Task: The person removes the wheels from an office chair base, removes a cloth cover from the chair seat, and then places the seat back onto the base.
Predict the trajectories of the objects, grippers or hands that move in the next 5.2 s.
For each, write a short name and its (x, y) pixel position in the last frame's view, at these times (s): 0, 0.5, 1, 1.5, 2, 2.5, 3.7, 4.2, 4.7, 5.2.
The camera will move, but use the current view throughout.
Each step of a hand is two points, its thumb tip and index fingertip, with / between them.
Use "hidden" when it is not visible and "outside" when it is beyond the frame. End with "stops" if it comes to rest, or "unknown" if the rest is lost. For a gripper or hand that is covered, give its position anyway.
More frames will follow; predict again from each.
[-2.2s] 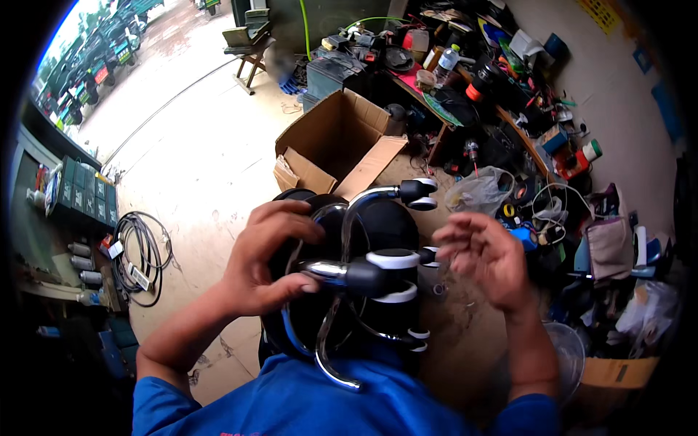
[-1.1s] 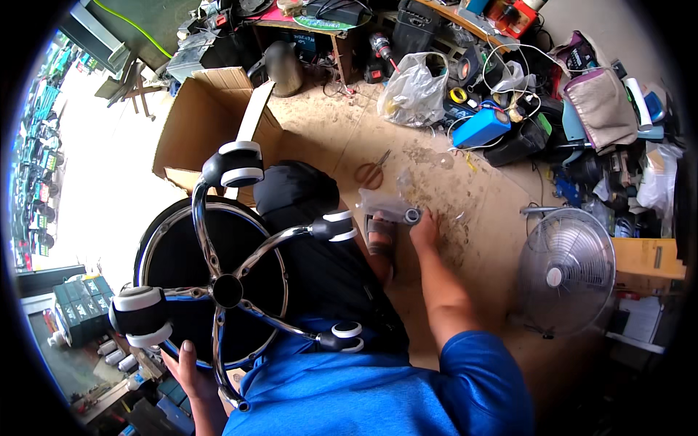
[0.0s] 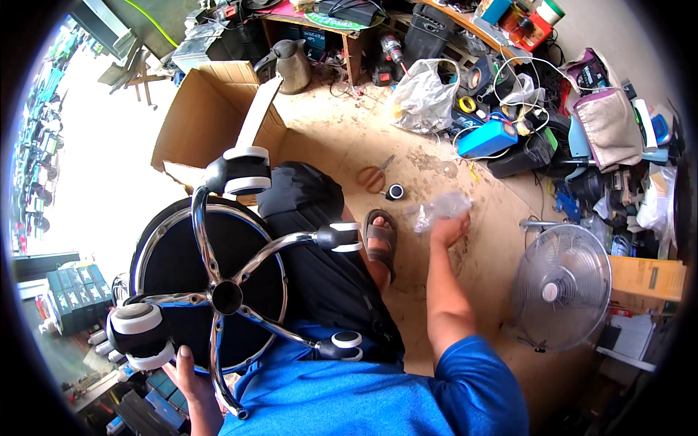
black padded stool with chrome legs: (216, 289) (220, 294) (208, 278) (205, 289) (225, 302) (183, 335) (166, 344) (166, 341) stops
black and white caster wheel: (395, 192) (392, 195) (385, 194) (472, 227) (259, 326) (219, 282) (168, 335) (156, 308) (171, 302) (167, 316)
left hand: (182, 349)/(163, 319) (193, 357)/(177, 337) (176, 339)/(171, 321) (164, 256)/(177, 237) (163, 254)/(184, 241) (158, 316)/(135, 288) (155, 328)/(151, 286) (150, 315)/(156, 275) (152, 316)/(160, 265) (144, 317)/(164, 284)
right hand: (449, 217)/(465, 209) (396, 197)/(392, 187) (390, 191)/(383, 185) (483, 256)/(462, 159) (225, 369)/(207, 269) (192, 323)/(192, 248) (165, 343)/(119, 316) (157, 327)/(116, 293) (169, 328)/(133, 286) (163, 328)/(123, 296)

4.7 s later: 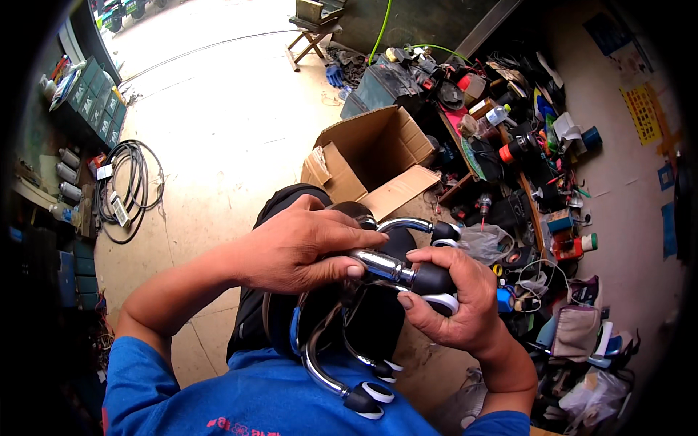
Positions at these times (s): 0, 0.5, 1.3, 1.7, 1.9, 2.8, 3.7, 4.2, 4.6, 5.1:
black padded stool with chrome legs: (322, 294) (325, 293) (324, 293) (331, 288) (336, 281) (341, 269) (353, 282) (354, 269) (356, 258) (360, 270)
black and white caster wheel: (434, 286) (429, 292) (434, 285) (442, 292) (444, 291) (447, 277) (457, 289) (452, 291) (453, 277) (454, 286)
left hand: (360, 275)/(376, 244) (366, 274)/(363, 256) (368, 278)/(357, 263) (376, 285)/(361, 271) (378, 286)/(359, 273) (380, 279)/(361, 264) (390, 287)/(369, 269) (384, 295)/(365, 272) (386, 291)/(367, 265) (395, 288)/(371, 263)
right hand: (403, 298)/(415, 256) (398, 295)/(415, 258) (399, 307)/(422, 251) (407, 307)/(432, 262) (412, 306)/(429, 260) (409, 296)/(432, 254) (428, 297)/(445, 262) (420, 305)/(437, 261) (420, 299)/(439, 245) (425, 296)/(439, 260)

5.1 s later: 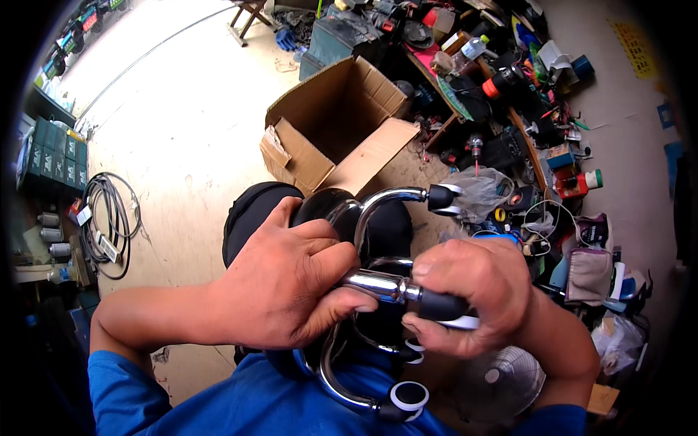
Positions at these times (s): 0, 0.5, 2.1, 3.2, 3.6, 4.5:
black padded stool with chrome legs: (325, 292) (322, 323) (306, 322) (301, 289) (296, 321) (288, 319)
black and white caster wheel: (445, 306) (452, 311) (431, 329) (442, 359) (473, 408) (425, 403)
left hand: (371, 309)/(338, 278) (374, 317)/(337, 291) (353, 318)/(347, 287) (365, 370)/(347, 334) (369, 416)/(368, 392) (358, 413)/(329, 395)
right hand: (410, 314)/(420, 279) (423, 345)/(428, 290) (395, 331)/(410, 297) (408, 387)/(412, 339) outside/(444, 397) (390, 423)/(399, 387)

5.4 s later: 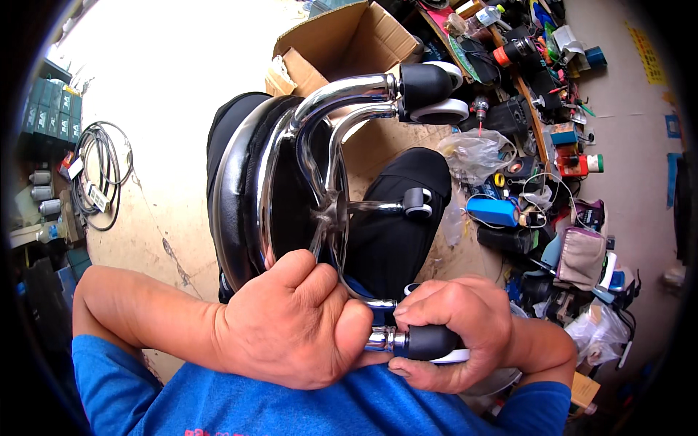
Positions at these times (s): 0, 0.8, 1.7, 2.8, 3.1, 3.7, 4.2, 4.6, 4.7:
black padded stool with chrome legs: (286, 202) (285, 187) (432, 78) (407, 169) (362, 163) (346, 168) (365, 164) (370, 154) (365, 162)
black and white caster wheel: (436, 343) (448, 315) hidden hidden hidden hidden hidden hidden hidden
left hand: (360, 338)/(325, 324) (387, 326)/(345, 304) outside (379, 131)/(373, 133) (338, 136)/(333, 134) (319, 162)/(300, 164) (293, 107)/(284, 102) (283, 113)/(276, 110) (283, 112)/(276, 110)
right hand: (390, 363)/(405, 314) (427, 362)/(438, 275) (556, 147)/(511, 97) (448, 177)/(444, 175) (396, 162)/(404, 171) (333, 201)/(354, 155) (338, 185)/(375, 152) (342, 171)/(381, 141) (335, 178)/(377, 151)

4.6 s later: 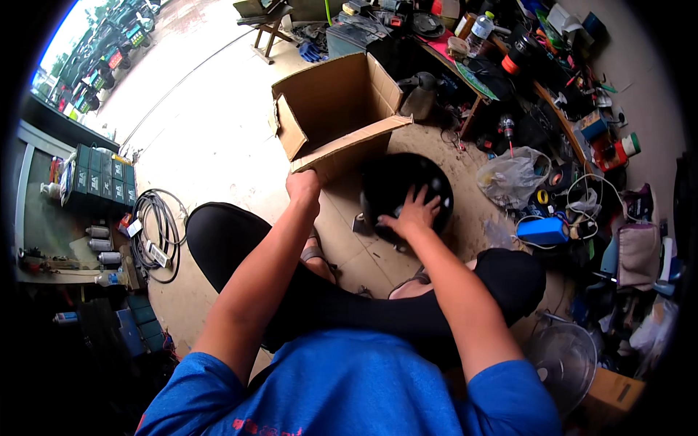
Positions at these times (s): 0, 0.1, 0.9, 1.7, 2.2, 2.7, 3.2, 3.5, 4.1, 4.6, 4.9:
black padded stool with chrome legs: (406, 199) (402, 207) (407, 201) (385, 208) stops
open cardboard box: (338, 118) (338, 117) (343, 115) (353, 100) (369, 66) (404, 43) (235, 32) (205, 80) (237, 75) stops
red-handled scissors: (455, 229) (455, 229) (455, 229) (455, 229) (455, 229) (455, 229) (455, 229) (455, 229) (462, 230) (483, 193) (556, 96)
left hand: (315, 174)/(309, 172) (314, 174)/(309, 172) (309, 115)/(279, 111) (291, 121)/(298, 112) (239, 97)/(244, 83) (290, 118)/(307, 124) (240, 111)/(237, 94) (202, 121)/(219, 119) (220, 120)/(234, 123) (226, 125)/(237, 126) (225, 126)/(236, 128)
right hand: (380, 220)/(414, 185) (374, 228)/(411, 195) (380, 241)/(406, 202) (397, 159)/(376, 171) (386, 139)/(374, 129) (345, 188)/(342, 157) (525, 213)/(523, 220) (453, 255)/(452, 256) (442, 238)/(442, 237) (461, 214)/(458, 209) (550, 119)/(550, 120)

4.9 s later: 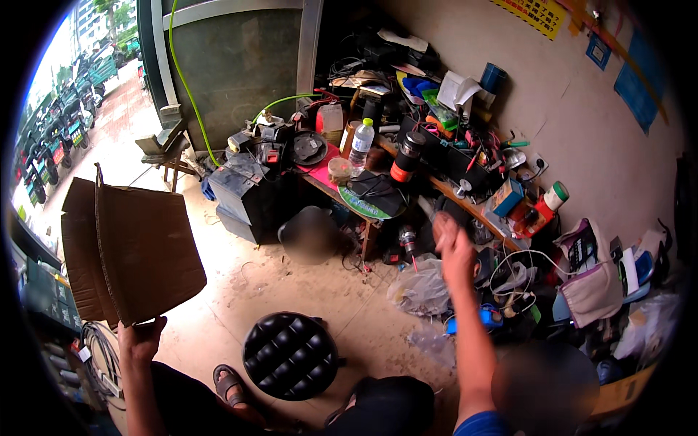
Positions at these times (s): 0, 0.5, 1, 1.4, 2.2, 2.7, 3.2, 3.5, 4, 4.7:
black padded stool with chrome legs: (290, 356) (290, 356) (290, 356) (290, 356) (292, 354) (293, 352) (288, 355) (288, 355) (297, 359) (300, 373)
open cardboard box: (131, 251) (149, 239) (163, 231) (147, 224) (102, 292) (72, 285) (119, 321) (131, 297) stops
red-handled scissors: (441, 223) (460, 132) hidden hidden hidden hidden hidden hidden hidden hidden
wheeled stool with plaid cloth cover: hidden hidden hidden hidden hidden hidden hidden (277, 435) (277, 435) outside
left hand: (133, 301)/(142, 301) (129, 308)/(136, 308) (130, 301)/(141, 299) (129, 294)/(140, 290) (129, 316)/(137, 311) (111, 318)/(116, 312) (139, 340)/(149, 339) (134, 344)/(150, 347) (197, 426)/(204, 430) outside
right hand: (449, 232)/(451, 230) (463, 135)/(465, 134) (445, 139)/(462, 115) (351, 263)/(354, 242) (287, 382)/(279, 332) (265, 382)/(261, 360) outside/(289, 427) (263, 407)/(272, 401) (284, 335)/(289, 306) (286, 351)/(285, 340)

